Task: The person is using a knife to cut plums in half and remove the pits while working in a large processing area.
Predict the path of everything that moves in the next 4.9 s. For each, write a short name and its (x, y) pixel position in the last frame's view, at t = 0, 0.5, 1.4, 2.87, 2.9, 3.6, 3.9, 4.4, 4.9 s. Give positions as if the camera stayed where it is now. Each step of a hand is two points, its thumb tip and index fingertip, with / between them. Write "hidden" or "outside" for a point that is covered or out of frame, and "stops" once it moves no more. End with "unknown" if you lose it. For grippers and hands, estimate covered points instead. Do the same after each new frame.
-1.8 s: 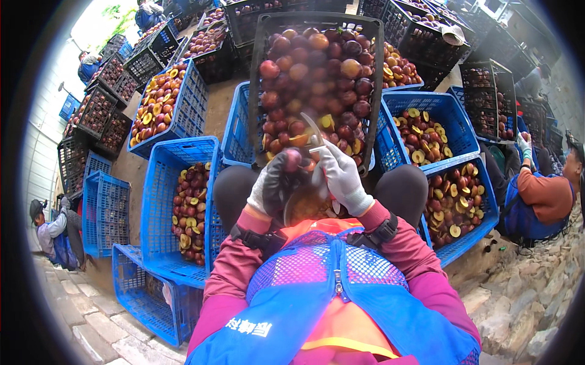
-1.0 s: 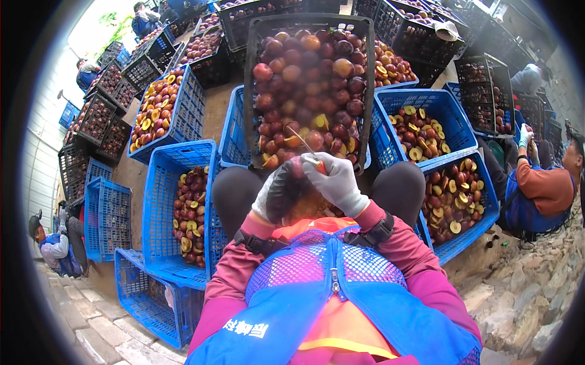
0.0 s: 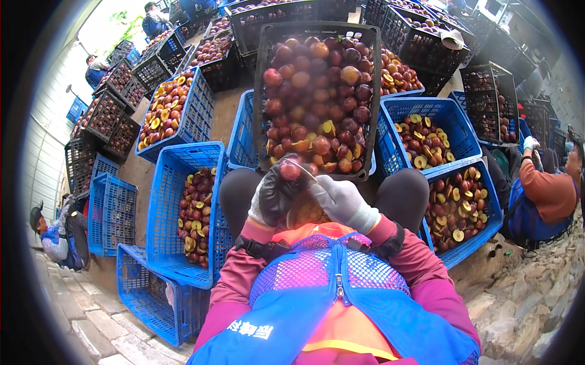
red-handled curved knife: (315, 179) (314, 182) (306, 185) hidden hidden (298, 166) (284, 186) (329, 146) (365, 157)
red-purple plum: (291, 169) (295, 171) (291, 168) hidden hidden (273, 185) (263, 188) (273, 160) hidden
left hand: (274, 167)/(290, 158) (281, 167)/(297, 163) (292, 172)/(291, 168) (303, 206)/(304, 212) (301, 200)/(301, 211) (257, 182)/(278, 186) (253, 183)/(272, 176) (266, 141)/(283, 145) (244, 115)/(234, 111)
right hand: (314, 188)/(315, 185) (310, 189)/(318, 190) (306, 196)/(311, 188) (289, 208)/(296, 198) (288, 207)/(294, 198) (280, 161)/(278, 172) (266, 187)/(265, 182) (323, 131)/(309, 138) (363, 140)/(349, 149)

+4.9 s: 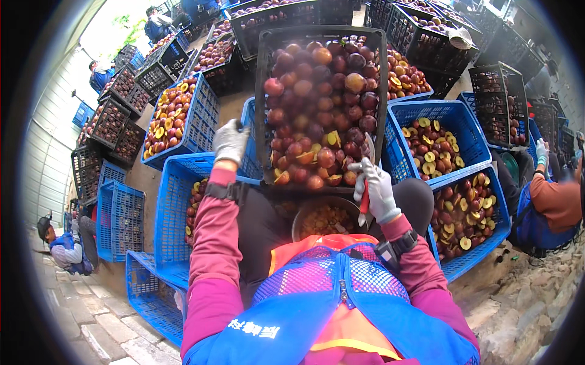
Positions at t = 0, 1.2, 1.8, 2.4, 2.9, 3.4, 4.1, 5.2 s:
red-handled curved knife: (368, 178) (355, 199) (351, 145) (333, 160) (325, 160) (320, 153) (291, 212) (365, 215)
dusky purple plum: hidden hidden (315, 149) (315, 171) (312, 163) (290, 144) (264, 211) (355, 194)
left hand: (244, 131)/(234, 127) (319, 136)/(314, 122) (311, 157)/(321, 143) (304, 175)/(320, 163) (318, 167)/(323, 167) (283, 145)/(295, 137) (259, 217)/(272, 203) (352, 193)/(359, 189)
right hand: (367, 161)/(352, 169) (351, 193)/(344, 194) (353, 150)/(341, 138) (333, 169)/(327, 152) (323, 164)/(324, 160) (318, 165)/(321, 148) (288, 223)/(293, 216) (364, 224)/(374, 209)

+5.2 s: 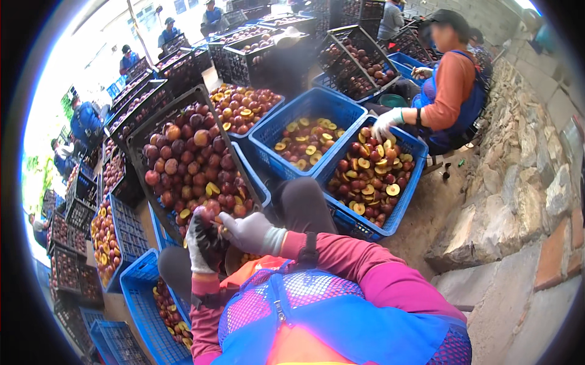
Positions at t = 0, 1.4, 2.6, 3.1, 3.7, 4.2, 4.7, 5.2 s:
red-handled curved knife: (222, 226) (192, 216) (237, 211) (245, 217) (246, 209) (193, 206) (186, 219) (188, 226)
dusky purple plum: (205, 217) (187, 235) hidden hidden hidden hidden hidden hidden
dark red plum: hidden hidden hidden hidden (212, 176) (195, 224) (186, 234) (193, 236)
left hand: (199, 217)/(208, 213) (193, 246)/(189, 233) (171, 211)/(165, 201) (194, 200)/(185, 194) (218, 177)/(206, 170) (200, 232)/(186, 210) (190, 243)/(185, 223) (199, 243)/(187, 224)
right hand: (226, 233)/(226, 219) (183, 213)/(186, 223) (232, 206)/(231, 216) (238, 210)/(237, 220) (244, 205)/(239, 207) (194, 208)/(190, 207) (186, 223)/(184, 222) (186, 229)/(185, 217)

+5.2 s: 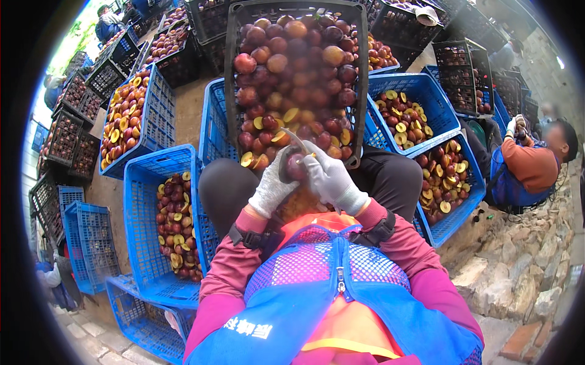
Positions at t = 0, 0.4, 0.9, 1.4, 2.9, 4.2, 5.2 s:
red-handled curved knife: (308, 153) (313, 163) (320, 166) (345, 159) (316, 170) (338, 155) (374, 148)
dark red plum: (297, 166) (303, 174) (309, 176) (298, 156) (306, 160) (326, 172) hidden
left hand: (302, 178)/(295, 147) (304, 186)/(304, 157) (316, 186)/(311, 160) (316, 168)/(300, 140) (310, 157)/(309, 150) (328, 163)/(332, 169) (161, 171)/(147, 173)
right hand: (307, 158)/(306, 139) (310, 166)/(312, 164) (316, 169)/(314, 172) (344, 166)/(344, 154) (316, 184)/(323, 176) (320, 165)/(329, 164) (369, 125)/(362, 133)

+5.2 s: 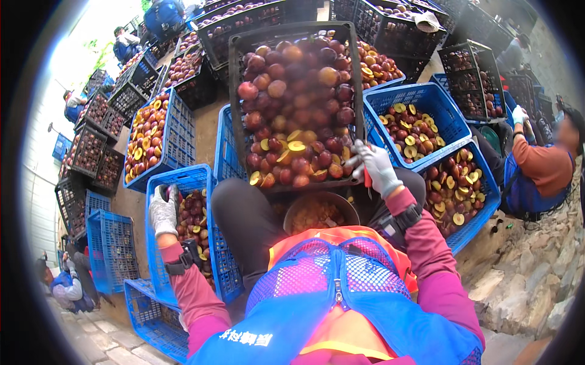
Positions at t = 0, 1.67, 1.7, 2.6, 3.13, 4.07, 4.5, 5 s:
red-handled curved knife: (365, 164) (299, 171) (298, 172) (304, 176) (306, 184) (312, 183) (323, 200) (331, 166)
red-purple plum: hidden (292, 182) (291, 182) (290, 182) (282, 169) (296, 170) (277, 168) (312, 189)
left hand: (177, 185)/(166, 186) (297, 195)/(293, 167) (298, 196)/(292, 166) (293, 183)/(298, 177) (269, 169)/(281, 158) (298, 172)/(289, 159) (261, 162)/(284, 169) (324, 193)/(312, 168)
right hand: (358, 143)/(354, 150) (299, 177)/(298, 167) (298, 177)/(298, 168) (304, 184)/(307, 166) (305, 195)/(304, 177) (308, 191)/(314, 186) (320, 205)/(324, 184) (312, 176)/(311, 175)

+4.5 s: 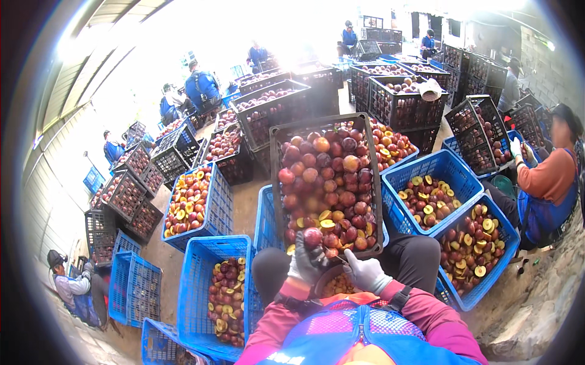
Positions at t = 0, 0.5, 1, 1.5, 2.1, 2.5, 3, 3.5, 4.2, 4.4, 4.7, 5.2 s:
red-handled curved knife: (347, 263) (352, 235) (339, 253) (361, 234) (355, 238) (387, 246) (390, 253) (367, 225) (351, 245) (351, 247) (357, 243) (350, 255)
red-purple plum: (313, 238) (338, 252) (335, 263) (326, 254) (308, 223) hidden hidden hidden hidden hidden hidden hidden
light red plum: hidden hidden hidden hidden hidden hidden hidden (346, 234) (341, 253) (343, 253) (330, 238) (331, 242)
left hand: (301, 233)/(317, 239) (348, 256)/(338, 238) (339, 261)/(347, 257) (322, 257)/(333, 252) (315, 228)/(306, 216) (249, 243)/(243, 239) (374, 208)/(370, 196) (344, 235)/(348, 225) (343, 254)/(348, 247) (349, 257)/(347, 247) (328, 238)/(332, 229) (328, 241)/(333, 237)
right hand: (345, 267)/(348, 250) (338, 242)/(338, 242) (328, 261)/(338, 256) (348, 236)/(347, 239) (346, 236)/(343, 244) (386, 235)/(378, 237) (389, 251)/(383, 250) (368, 233)/(361, 224) (351, 248)/(348, 247) (351, 252)/(353, 243) (358, 250)/(359, 237) (347, 260)/(348, 247)

